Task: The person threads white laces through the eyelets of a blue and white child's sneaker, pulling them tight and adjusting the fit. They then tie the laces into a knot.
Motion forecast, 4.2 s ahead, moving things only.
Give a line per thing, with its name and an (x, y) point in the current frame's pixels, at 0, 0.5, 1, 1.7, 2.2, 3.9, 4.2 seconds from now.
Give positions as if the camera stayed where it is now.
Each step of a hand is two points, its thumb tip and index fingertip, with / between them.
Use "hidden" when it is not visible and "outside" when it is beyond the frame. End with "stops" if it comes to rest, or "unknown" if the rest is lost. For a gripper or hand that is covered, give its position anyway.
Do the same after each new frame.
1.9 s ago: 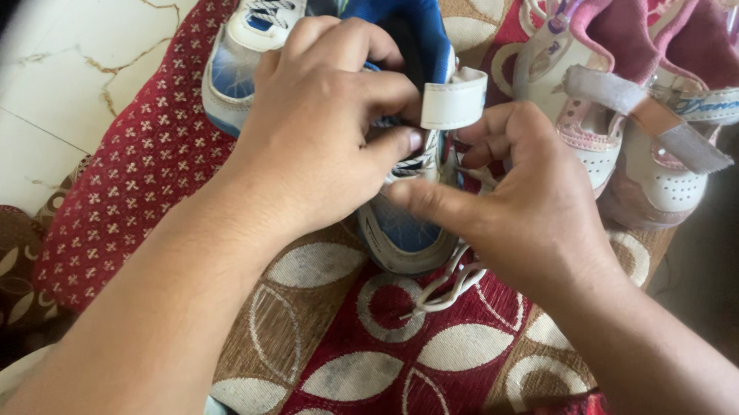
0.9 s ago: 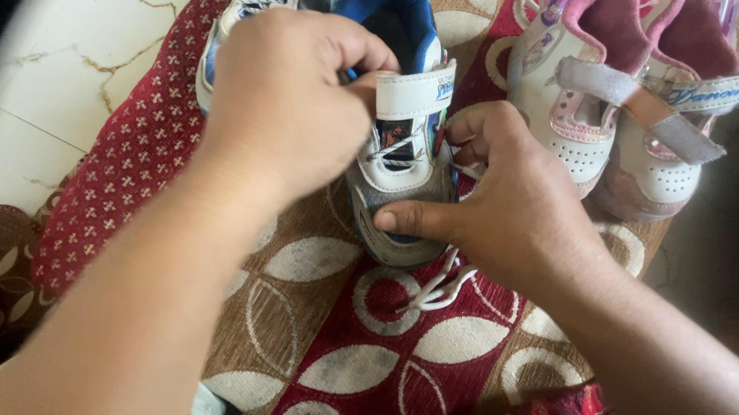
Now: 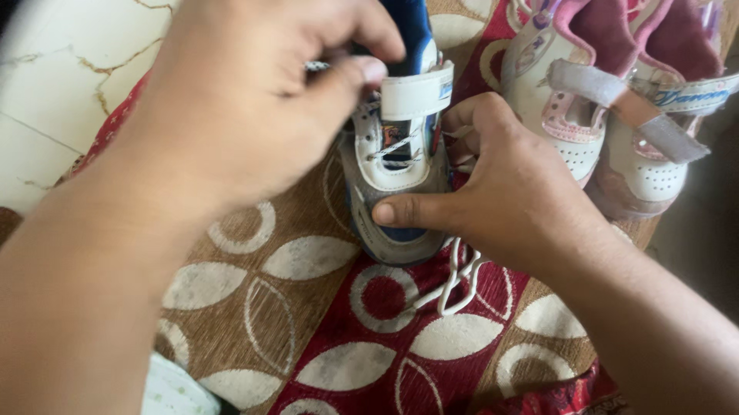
plain white shoelace: (458, 280) (459, 245) (490, 221) (485, 214) (482, 215) (484, 209) (482, 209)
black-speckled white shoelace: (387, 133) (364, 98) (394, 90) (381, 90) (400, 104) (377, 97) (376, 96)
left hand: (366, 69)/(386, 58) (349, 8)/(347, 10) outside (357, 21)/(372, 24) (373, 79)/(371, 76) (313, 11)/(334, 43) (334, 12)/(351, 37)
right hand: (376, 218)/(462, 120) (408, 153)/(419, 89) (519, 112)/(517, 118) (461, 103)/(460, 93) (456, 96)/(477, 107) (447, 73)/(475, 84) (442, 70)/(471, 87)

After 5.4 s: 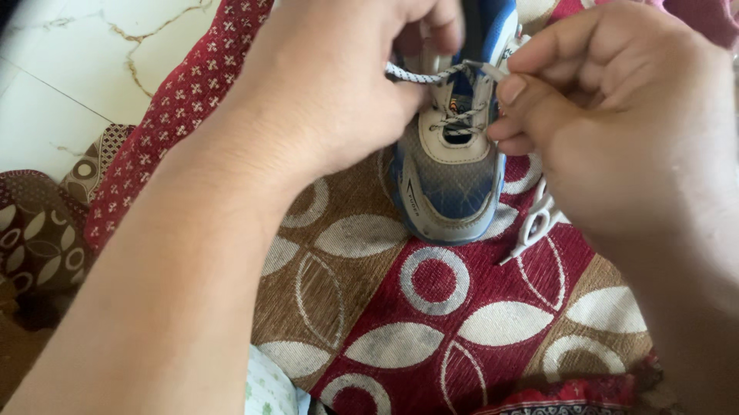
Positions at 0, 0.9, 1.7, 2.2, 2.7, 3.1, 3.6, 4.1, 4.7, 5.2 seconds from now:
blue and white child's sneaker: (456, 121) (496, 112) (528, 52) (427, 65) (497, 76) (449, 116) (440, 120) (441, 122) stops
blue and white child's sneaker: hidden outside outside outside outside outside outside (290, 27) (279, 53) (275, 49)
plain white shoelace: (538, 219) hidden (533, 288) (547, 266) (555, 245) (558, 243) (552, 241) (553, 244) stops
black-speckled white shoelace: (445, 76) hidden (528, 112) (489, 80) (493, 93) (518, 89) stops
left hand: (427, 82)/(442, 53) (523, 73)/(483, 62) (495, 69)/(511, 71) (464, 119)/(446, 111) (490, 100)/(478, 58) (351, 21)/outside (273, 95)/(238, 76) (259, 153)/(196, 77) (265, 174)/(164, 92) (289, 139)/(147, 1)
right hand: (524, 76)/(525, 64) (440, 215)/(492, 186) (489, 221)/(530, 216) (486, 169)/(537, 160) (511, 147)/(497, 139) (509, 141)/(504, 137) (507, 139)/(502, 129) (513, 142)/(505, 132) (513, 139)/(503, 128) (507, 143)/(503, 138)

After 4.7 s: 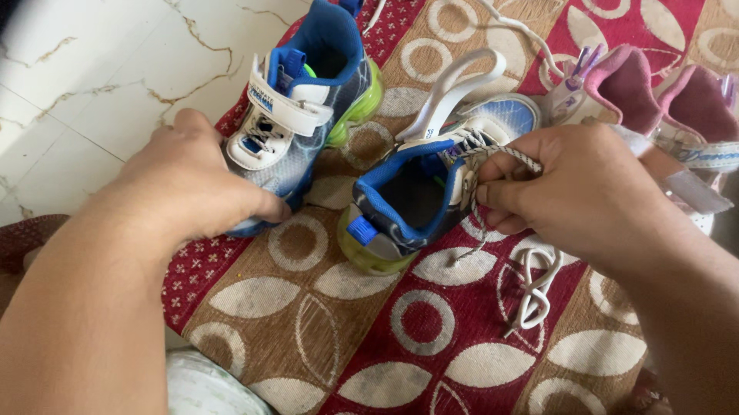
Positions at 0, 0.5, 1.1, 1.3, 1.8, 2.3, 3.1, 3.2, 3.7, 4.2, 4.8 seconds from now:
blue and white child's sneaker: (436, 175) (434, 179) (472, 157) (474, 142) (461, 144) (467, 145) (463, 153) stops
blue and white child's sneaker: (294, 121) (292, 120) (280, 135) stops
plain white shoelace: (536, 286) (534, 288) (541, 287) (534, 277) (520, 276) (521, 279) (518, 279) (518, 279) (521, 280) (509, 284) (516, 266)
black-speckled white shoelace: (491, 151) (494, 152) (495, 153) (488, 153) (463, 148) (469, 155) (471, 179) (468, 171) (451, 176) (452, 188) (461, 175)
left hand: (278, 219)/(194, 149) (301, 191)/(189, 82) (435, 192)/(410, 191) (439, 202)/(421, 214) (454, 223)/(436, 216) (462, 205)/(429, 199) (467, 153)/(463, 155) (472, 160)/(452, 144) (437, 179)/(425, 162) (433, 178)/(422, 153) (446, 175)/(455, 155)
right hand: (495, 192)/(487, 181) (489, 195)/(487, 190) (496, 211)/(489, 198) (521, 129)/(499, 152) (498, 179)/(492, 174) (504, 193)/(496, 179) (498, 227)/(488, 215) (491, 227)/(480, 214) (481, 238)/(471, 225) (508, 253)/(502, 241) (496, 184)/(497, 188)

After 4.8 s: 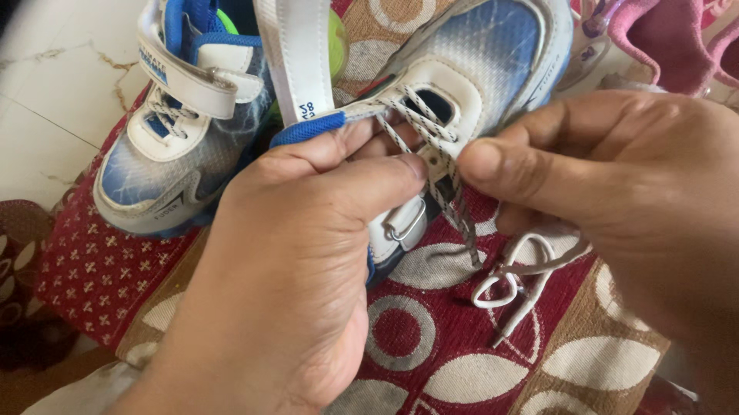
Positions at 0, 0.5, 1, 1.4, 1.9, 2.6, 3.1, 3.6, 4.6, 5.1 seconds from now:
plain white shoelace: (517, 274) (503, 289) (509, 292) (508, 295) (511, 284) (509, 285) (508, 286) (509, 285) (510, 290) (512, 283)
black-speckled white shoelace: (430, 161) (423, 164) (434, 170) (423, 169) (426, 171) (441, 169) (422, 164) (423, 140) (405, 117) (404, 118)
left hand: (408, 162)/(430, 129) (406, 159)/(426, 112) (401, 163)/(411, 128) (352, 138)/(370, 124) (384, 164)/(391, 129) (423, 134)/(441, 126) (393, 171)/(423, 126) (382, 95)/(426, 109) (424, 170)/(442, 170) (422, 172)/(428, 166)
right hand: (490, 166)/(493, 169) (445, 219)/(464, 216) (477, 224)/(489, 221) (463, 239)/(474, 231) (466, 212)/(477, 211) (470, 205)/(477, 209) (453, 207)/(463, 210) (456, 211)/(470, 208) (463, 191)/(461, 187) (516, 149)/(484, 146)

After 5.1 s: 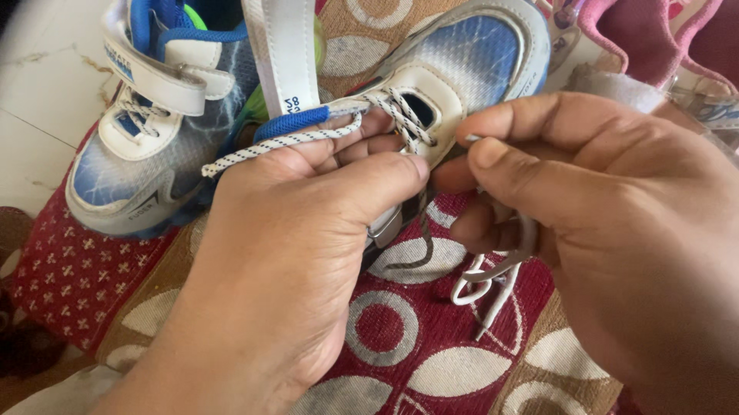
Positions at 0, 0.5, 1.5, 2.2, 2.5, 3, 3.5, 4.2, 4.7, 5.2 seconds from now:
black-speckled white shoelace: (387, 113) (388, 113) (392, 114) (394, 117) (394, 116) (395, 117) stops
left hand: (405, 165)/(412, 161) (406, 157)/(423, 144) (400, 143)/(417, 135) (394, 145)/(412, 134) (396, 147)/(417, 139) (395, 150)/(413, 138) (395, 147)/(416, 140) (404, 158)/(426, 145) (403, 164)/(418, 146) (409, 154)/(421, 146)
right hand: (497, 143)/(467, 141) (469, 164)/(454, 146) (465, 167)/(448, 150) (460, 173)/(445, 155) (455, 173)/(439, 159) (462, 172)/(443, 156) (462, 174)/(442, 158) (456, 169)/(465, 157) (455, 169)/(472, 158) (461, 168)/(486, 154)

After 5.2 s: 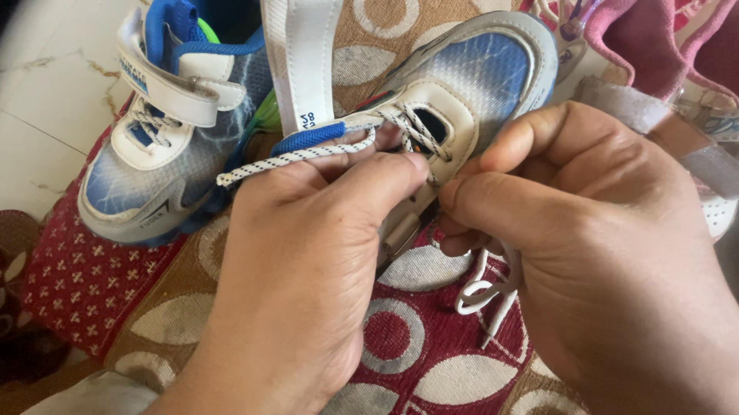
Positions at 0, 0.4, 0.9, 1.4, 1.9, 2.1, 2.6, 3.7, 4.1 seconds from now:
blue and white child's sneaker: (425, 127) (423, 125) (421, 125) (429, 131) (424, 138) (425, 145) (444, 147) (447, 157) (444, 157)
plain white shoelace: (490, 290) (489, 291) (485, 293) (478, 298) (480, 306) (484, 303) (500, 300) (487, 274) hidden
black-speckled white shoelace: (404, 127) (403, 125) (401, 128) (410, 135) (424, 153) (427, 159) (440, 160) (436, 180) (435, 178)
left hand: (414, 162)/(426, 153) (405, 164)/(424, 149) (411, 160)/(435, 149) (413, 183)/(436, 191) (424, 205)/(448, 182) (426, 208)/(438, 167) (444, 213)/(454, 188) (439, 243)/(437, 200) (432, 287)/(446, 238)
right hand: (467, 175)/(492, 161) (463, 176)/(486, 173) (465, 178)/(495, 183) (463, 191)/(498, 168) (454, 199)/(480, 173) (464, 211)/(485, 179) (486, 203)/(515, 126) (498, 225)/(565, 172) (499, 228)/(567, 172)

